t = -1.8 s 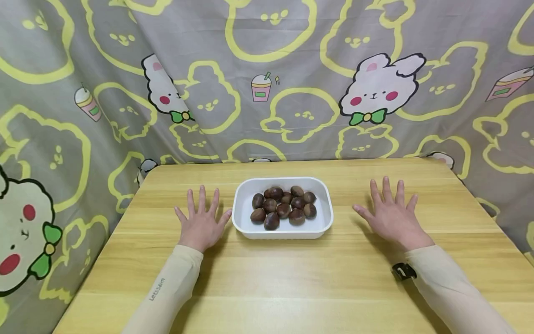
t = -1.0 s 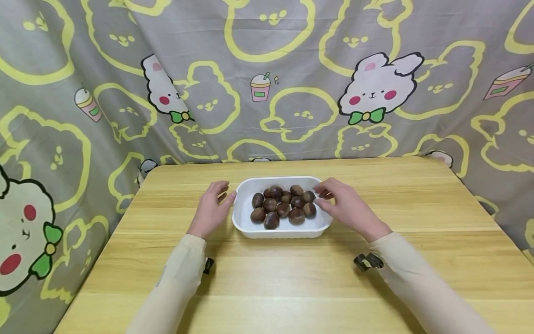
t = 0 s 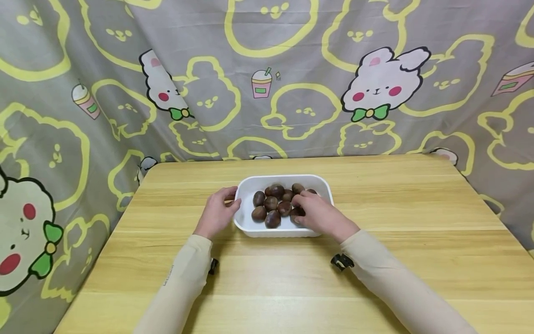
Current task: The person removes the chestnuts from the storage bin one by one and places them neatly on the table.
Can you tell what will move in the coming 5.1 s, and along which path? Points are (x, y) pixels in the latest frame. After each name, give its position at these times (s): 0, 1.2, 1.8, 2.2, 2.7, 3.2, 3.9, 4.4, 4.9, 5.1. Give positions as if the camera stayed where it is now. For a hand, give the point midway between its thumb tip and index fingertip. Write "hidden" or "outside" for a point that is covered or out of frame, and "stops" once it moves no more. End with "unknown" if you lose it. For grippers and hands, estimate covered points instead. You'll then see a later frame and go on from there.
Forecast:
brown chestnut: (296, 214) (295, 212) (298, 204) (318, 191) (346, 183) (352, 187) (354, 192) stops
right hand: (293, 214) (293, 214) (297, 203) (318, 190) (346, 183) (353, 187) (354, 190) (354, 189) (346, 180) (333, 184)

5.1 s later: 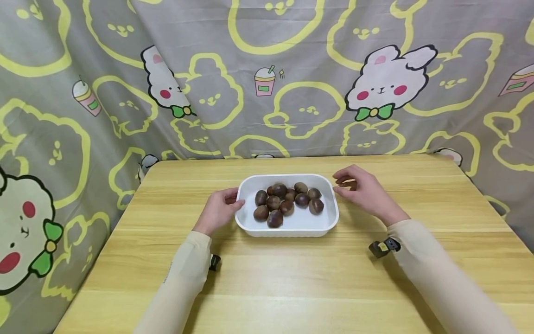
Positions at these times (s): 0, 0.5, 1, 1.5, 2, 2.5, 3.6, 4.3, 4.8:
brown chestnut: (316, 206) (316, 206) (314, 205) (314, 210) (312, 213) (309, 209) (341, 186) (379, 190) (388, 195)
right hand: (336, 183) (313, 202) (310, 207) (313, 214) (308, 214) (307, 210) (340, 187) (380, 188) (387, 193)

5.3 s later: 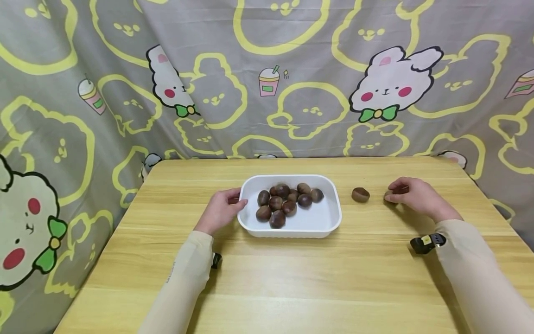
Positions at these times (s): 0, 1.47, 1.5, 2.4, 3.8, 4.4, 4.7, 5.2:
right hand: (389, 193) (361, 178) (358, 179) (304, 200) (301, 205) (302, 209) (301, 210) (300, 198)

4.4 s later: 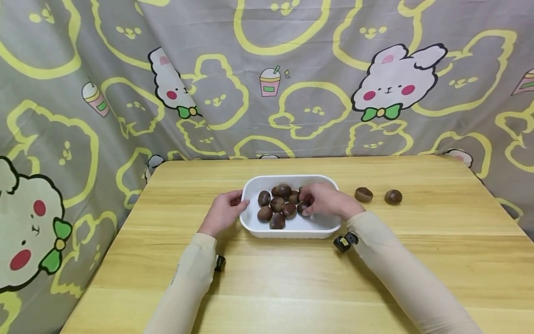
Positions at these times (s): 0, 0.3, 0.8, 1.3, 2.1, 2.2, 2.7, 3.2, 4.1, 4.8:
dark brown chestnut: (303, 209) (302, 209) (303, 196) (339, 182) (383, 181) (389, 182) (413, 191) (417, 197) stops
right hand: (304, 210) (304, 211) (302, 198) (339, 182) (386, 181) (393, 181) (417, 190) (418, 195) (418, 195) (395, 174)

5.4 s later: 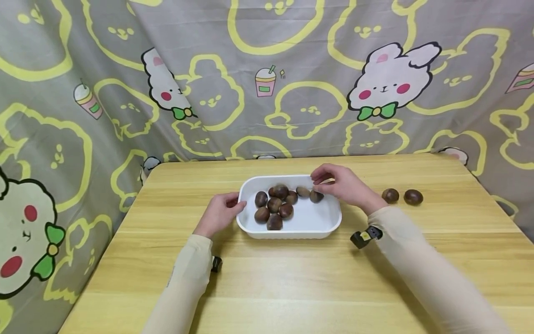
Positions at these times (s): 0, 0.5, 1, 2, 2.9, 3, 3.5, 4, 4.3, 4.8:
light brown chestnut: (303, 192) (303, 191) (302, 193) (299, 195) (316, 183) (320, 182) (341, 182) (366, 178) (385, 177) (421, 178)
right hand: (315, 183) (303, 189) (300, 192) (298, 196) (315, 184) (319, 182) (339, 181) (366, 176) (386, 175) (423, 177)

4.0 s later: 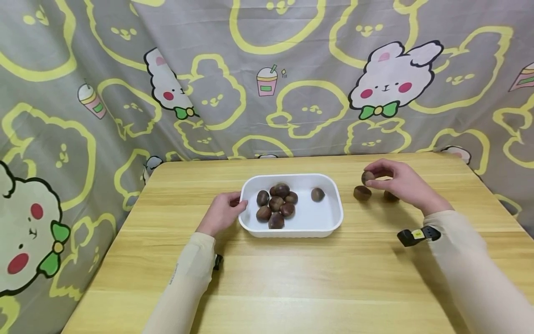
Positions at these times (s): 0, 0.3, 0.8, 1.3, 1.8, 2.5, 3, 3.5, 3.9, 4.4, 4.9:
light brown chestnut: (368, 177) (386, 176) (423, 177) (440, 188) (442, 197) (435, 197) stops
brown chestnut: (317, 194) (317, 194) (317, 194) (317, 194) (317, 194) (317, 194) (317, 194) (317, 194) (317, 194) (315, 196) (307, 201)
right hand: (368, 175) (388, 174) (425, 176) (441, 186) (443, 195) (441, 196) unknown

